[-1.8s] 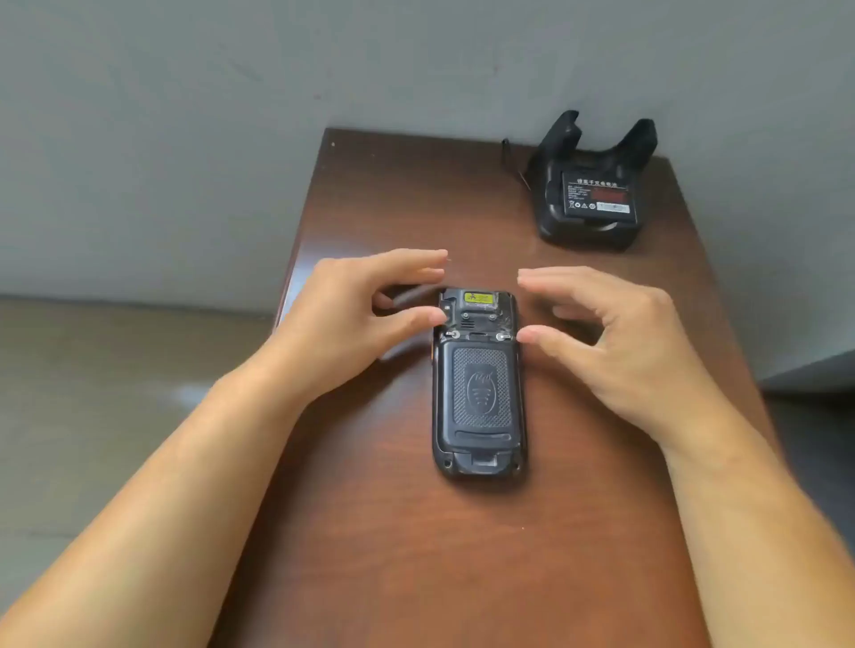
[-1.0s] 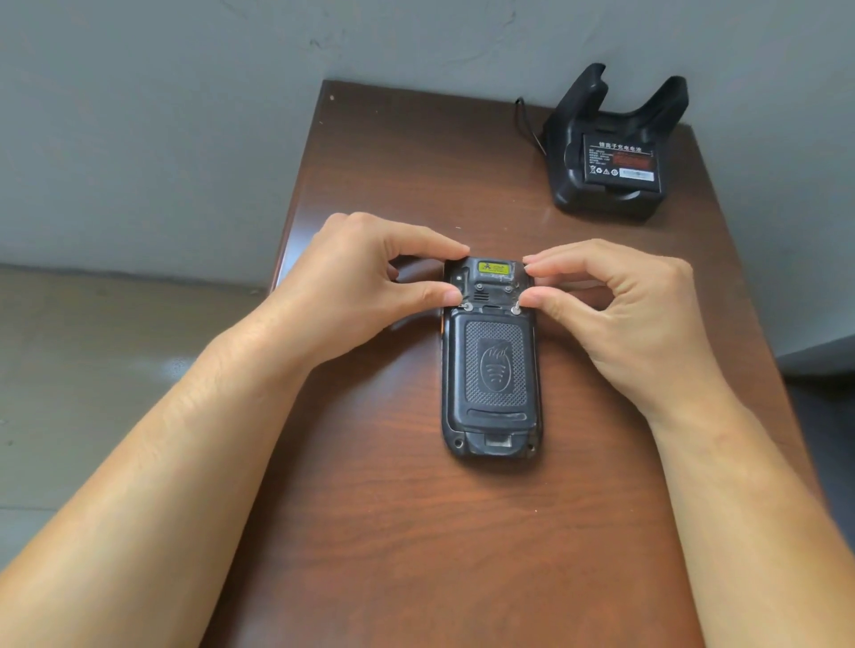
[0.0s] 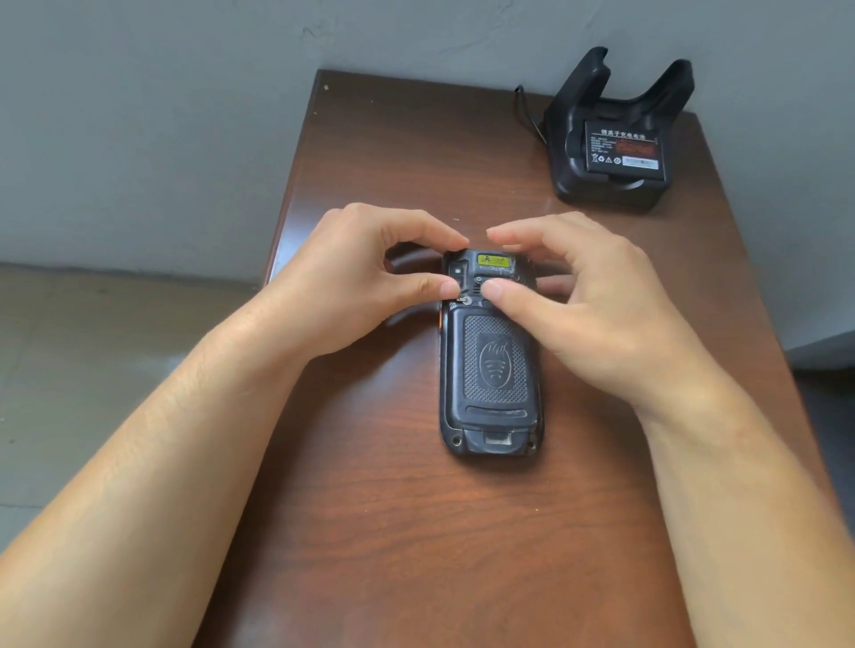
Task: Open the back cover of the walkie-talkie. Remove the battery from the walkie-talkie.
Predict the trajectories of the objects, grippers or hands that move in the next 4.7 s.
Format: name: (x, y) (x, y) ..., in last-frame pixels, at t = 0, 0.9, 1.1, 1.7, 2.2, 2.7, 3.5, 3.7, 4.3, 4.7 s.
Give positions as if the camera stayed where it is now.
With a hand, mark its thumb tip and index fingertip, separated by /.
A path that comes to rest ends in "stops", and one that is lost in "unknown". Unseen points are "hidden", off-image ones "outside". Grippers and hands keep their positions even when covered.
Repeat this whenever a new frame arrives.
black textured back cover: (494, 363) (494, 363) (494, 363) (491, 366) (502, 359) (619, 371) (611, 390) stops
left hand: (457, 286)/(468, 244) (447, 260)/(467, 232) (466, 264)/(481, 211) (467, 268)/(480, 241) (469, 268)/(477, 240) (465, 268)/(477, 243) (465, 268)/(477, 245) (466, 268)/(478, 243) (467, 266)/(483, 247) (463, 261)/(481, 248)
right hand: (484, 285)/(488, 232) (459, 277)/(463, 231) (525, 264)/(510, 249) (478, 312)/(490, 302) (509, 298)/(494, 284) (628, 318)/(608, 311) (581, 335)/(582, 283) (497, 418)/(480, 330) (499, 415)/(465, 352) (508, 388)/(492, 270)

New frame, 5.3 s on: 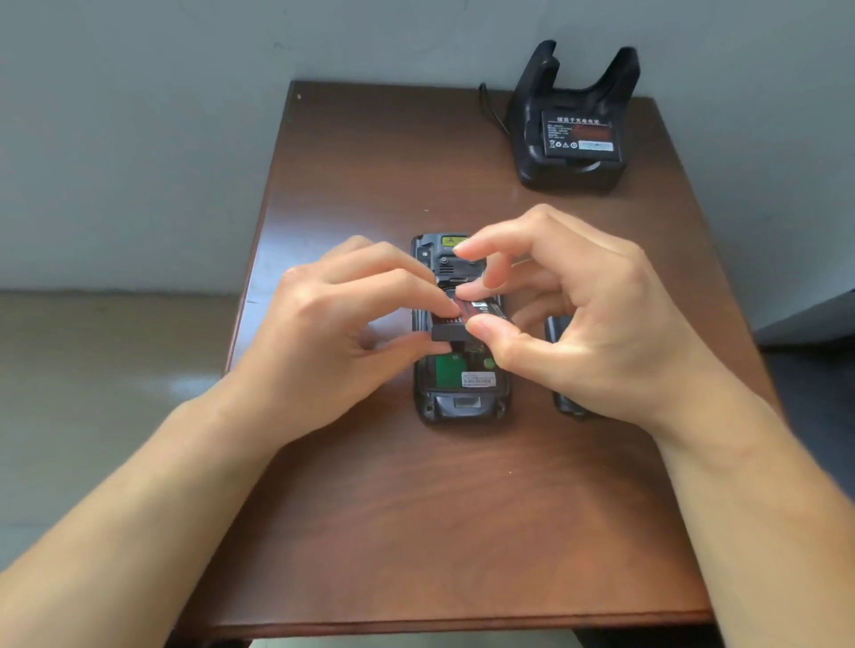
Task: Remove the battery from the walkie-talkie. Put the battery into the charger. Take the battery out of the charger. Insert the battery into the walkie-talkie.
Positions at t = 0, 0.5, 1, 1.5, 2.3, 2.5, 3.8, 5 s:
black battery with red and white label: (466, 318) (492, 305) (596, 256) (597, 259) stops
black battery with red and white label: (580, 136) (580, 136) (580, 136) (580, 136) (580, 130) (582, 132) (575, 214) (483, 331)
left hand: (440, 329)/(440, 307) (449, 296)/(457, 273) (448, 277)/(487, 238) (351, 285)/(440, 263) (409, 243)/(435, 183) (484, 161)/(473, 85) (463, 179)/(477, 180) (460, 358)/(449, 301)
right hand: (476, 320)/(468, 258) (541, 370)/(503, 262) (597, 306)/(601, 232) (599, 296)/(597, 234) (587, 139)/(583, 79) (581, 161)/(569, 106) (606, 242)/(555, 179) (519, 392)/(520, 322)

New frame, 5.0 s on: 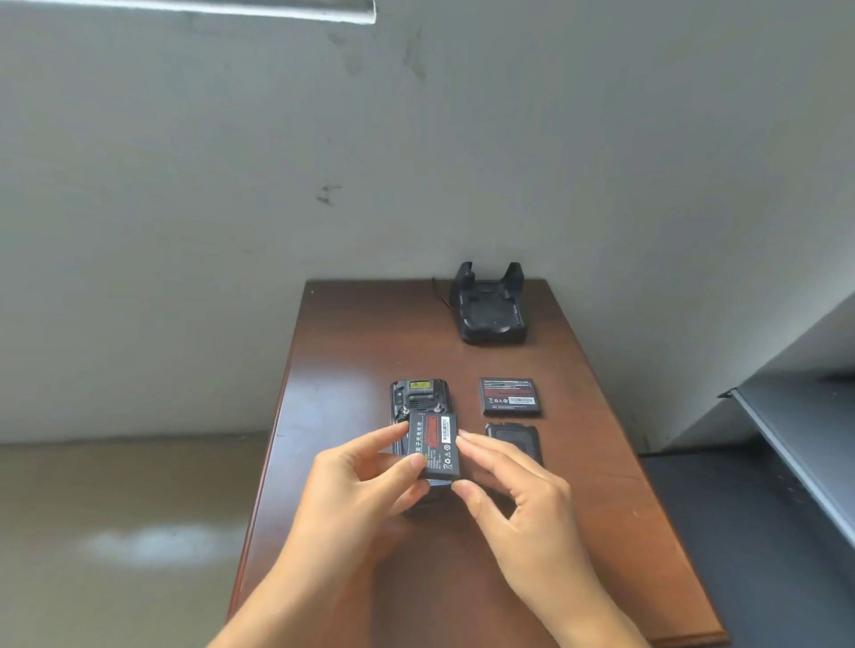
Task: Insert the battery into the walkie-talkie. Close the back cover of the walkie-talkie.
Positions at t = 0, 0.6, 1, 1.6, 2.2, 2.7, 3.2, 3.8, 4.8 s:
black textured back cover: (516, 448) (516, 448) (516, 448) (516, 448) (516, 448) (511, 458) (511, 463) (421, 443) (420, 451)
left hand: (420, 463)/(412, 427) (418, 468)/(396, 434) (420, 464)/(405, 433) (420, 473)/(411, 429) (390, 475)/(410, 438) (404, 470)/(403, 412) (440, 525)/(397, 399) (433, 517)/(386, 401) (430, 484)/(402, 400)
right hand: (460, 485)/(456, 437) (457, 479)/(446, 449) (458, 476)/(446, 445) (454, 476)/(446, 441) (452, 465)/(446, 441) (500, 452)/(526, 413) (514, 432)/(519, 418) (430, 413)/(420, 396) (422, 430)/(429, 400)

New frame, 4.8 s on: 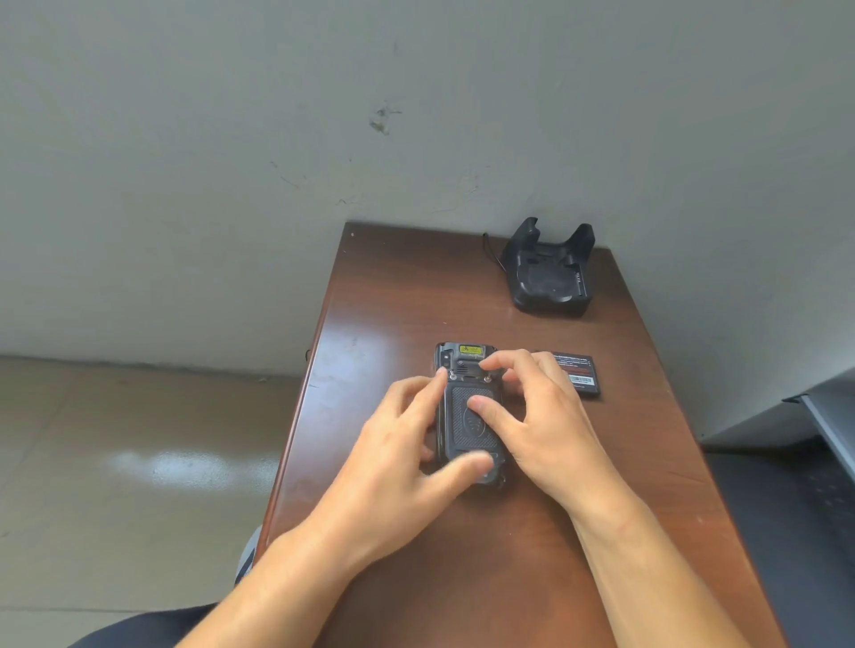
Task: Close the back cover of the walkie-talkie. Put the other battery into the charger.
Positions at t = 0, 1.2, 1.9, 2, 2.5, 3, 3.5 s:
black battery with red and white label: (570, 374) (570, 374) (570, 374) (567, 371) (573, 305) (568, 247) (575, 261)
left hand: (483, 462)/(453, 365) (461, 379)/(448, 376) (454, 379)/(447, 381) (450, 376)/(449, 380) (443, 326)/(436, 334) (548, 305)/(534, 193) (546, 309)/(537, 206)
right hand: (471, 400)/(481, 368) (471, 401)/(494, 383) (538, 378)/(550, 333) (548, 392)/(549, 333) (552, 335)/(553, 293) (554, 273)/(553, 239) (558, 283)/(554, 255)

